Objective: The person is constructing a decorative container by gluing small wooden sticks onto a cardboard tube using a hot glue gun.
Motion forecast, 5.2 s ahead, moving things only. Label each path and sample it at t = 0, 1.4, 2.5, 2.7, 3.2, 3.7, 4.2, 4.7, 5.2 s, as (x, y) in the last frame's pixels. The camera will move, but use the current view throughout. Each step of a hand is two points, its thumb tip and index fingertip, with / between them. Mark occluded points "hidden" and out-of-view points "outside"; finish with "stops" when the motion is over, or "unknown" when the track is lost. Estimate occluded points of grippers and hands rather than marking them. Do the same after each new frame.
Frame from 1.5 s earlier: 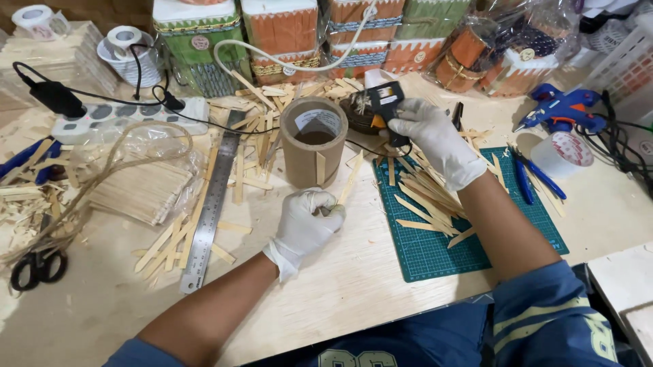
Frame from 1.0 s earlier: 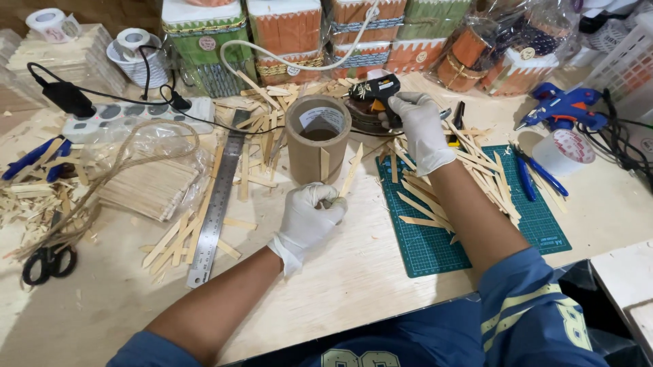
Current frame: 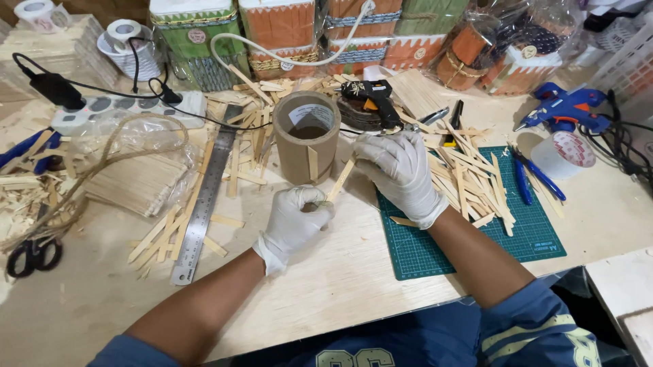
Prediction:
pointed wooden stick: (342, 179) (341, 180) (338, 180) (346, 165) (336, 158) (332, 145) (324, 152) stops
left hand: (329, 209)/(326, 219) (330, 212)/(327, 220) (299, 175)/(320, 202) (284, 161)/(284, 161) (328, 187)/(276, 124) (334, 169)/(290, 130) (333, 166)/(291, 125) (330, 167)/(290, 128) (329, 170)/(288, 129)
right hand: (355, 158)/(355, 145) (362, 164)/(364, 152) (359, 166)/(361, 168) (347, 175)/(350, 172) (335, 179)/(340, 176) (339, 181)/(340, 179) (334, 186)/(335, 184) stops

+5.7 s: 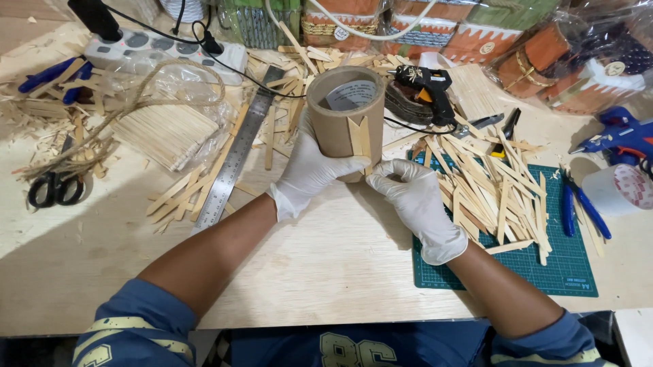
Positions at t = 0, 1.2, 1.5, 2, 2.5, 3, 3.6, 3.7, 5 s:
cardboard tube: (347, 118) (351, 121) (351, 121) (355, 122) (356, 125) (365, 135) stops
pointed wooden stick: (365, 143) (367, 149) (364, 149) (366, 151) (365, 157) (373, 171) (369, 170) stops
left hand: (379, 161)/(345, 103) (374, 162)/(354, 114) (370, 167)/(353, 109) (370, 168)/(351, 104) (379, 174)/(359, 102) (369, 182)/(354, 110) (372, 192)/(359, 112) (372, 193)/(359, 111) (384, 180)/(368, 108)
right hand: (368, 178)/(370, 172) (371, 156)/(373, 150) (369, 156)/(371, 148) (367, 159)/(371, 153) (368, 168)/(377, 159) (370, 170)/(390, 173) (376, 183)/(403, 178) (374, 191)/(397, 185) (377, 193)/(388, 186)

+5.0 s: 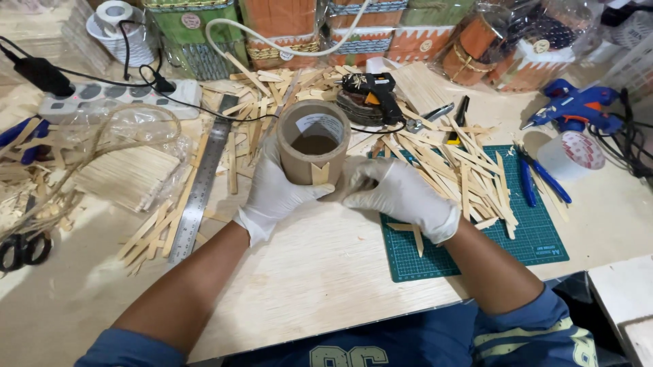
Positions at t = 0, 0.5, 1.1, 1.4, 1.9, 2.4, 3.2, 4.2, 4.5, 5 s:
pointed wooden stick: hidden hidden hidden hidden hidden hidden (360, 206) (344, 186) (343, 183) (354, 173)
left hand: (340, 187)/(313, 122) (337, 188)/(311, 122) (337, 185)/(308, 121) (319, 189)/(256, 130) (320, 212)/(275, 167) (323, 199)/(276, 154) (347, 230)/(333, 221) (348, 217)/(340, 211) (347, 217)/(337, 211) (323, 194)/(319, 194)
right hand: (340, 200)/(350, 191) (418, 107)/(410, 112) (609, 81)/(583, 94) (547, 69)/(521, 100) (417, 166)/(422, 156) (436, 147)/(440, 142) (361, 173)/(365, 160) (346, 192)/(349, 182) (338, 200)/(346, 192) (345, 178)/(354, 173)

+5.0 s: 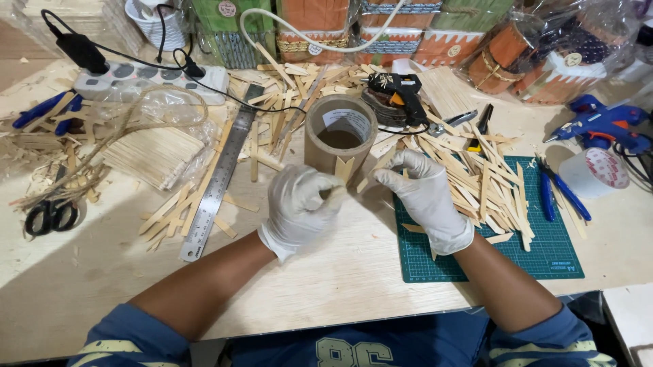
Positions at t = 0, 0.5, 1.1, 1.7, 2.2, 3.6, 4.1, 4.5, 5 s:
cardboard tube: (340, 141) (338, 140) (338, 141) (339, 140) (338, 139) (330, 131) stops
pointed wooden stick: (347, 171) (347, 170) (347, 169) (348, 168) (347, 168) (334, 154) (334, 149) (341, 157) (339, 157)
pointed wooden stick: (375, 170) (354, 172) (369, 174) (356, 171) (354, 169) (341, 157) (341, 151) (348, 156) (347, 156)
left hand: (342, 188)/(339, 187) (339, 173)/(300, 110) (345, 173)/(299, 111) (347, 171)/(299, 112) (346, 171)/(298, 112) (347, 169)/(300, 95) (345, 163)/(287, 96) (352, 166)/(299, 102) (354, 167)/(294, 105)
right hand: (366, 174)/(375, 170) (347, 178)/(356, 173) (357, 177)/(364, 174) (349, 178)/(356, 176) (350, 175)/(360, 172) (350, 172)/(357, 169) (345, 181)/(347, 174) (343, 179)/(348, 173) (346, 175)/(350, 170)

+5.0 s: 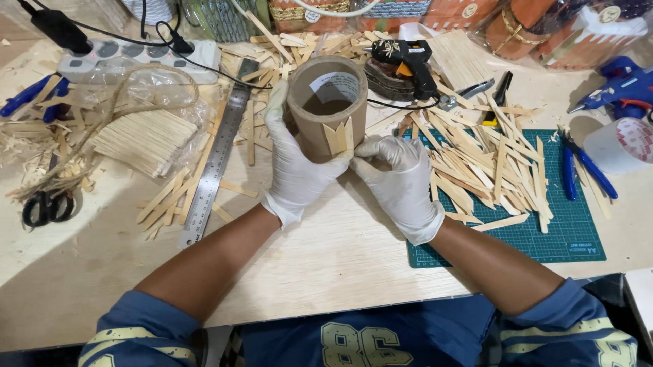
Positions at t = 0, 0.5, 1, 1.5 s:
cardboard tube: (328, 107) (325, 106) (332, 109) (339, 118)
pointed wooden stick: (340, 138) (337, 135) (343, 141) (349, 148)
pointed wooden stick: (349, 137) (346, 133) (351, 140) (361, 144)
left hand: (358, 148)/(288, 81) (354, 146)/(286, 78) (356, 150)/(293, 80) (361, 161)/(299, 92)
right hand: (348, 157)/(353, 152) (348, 159)/(351, 154) (344, 162)/(350, 162) (357, 161)/(368, 163)

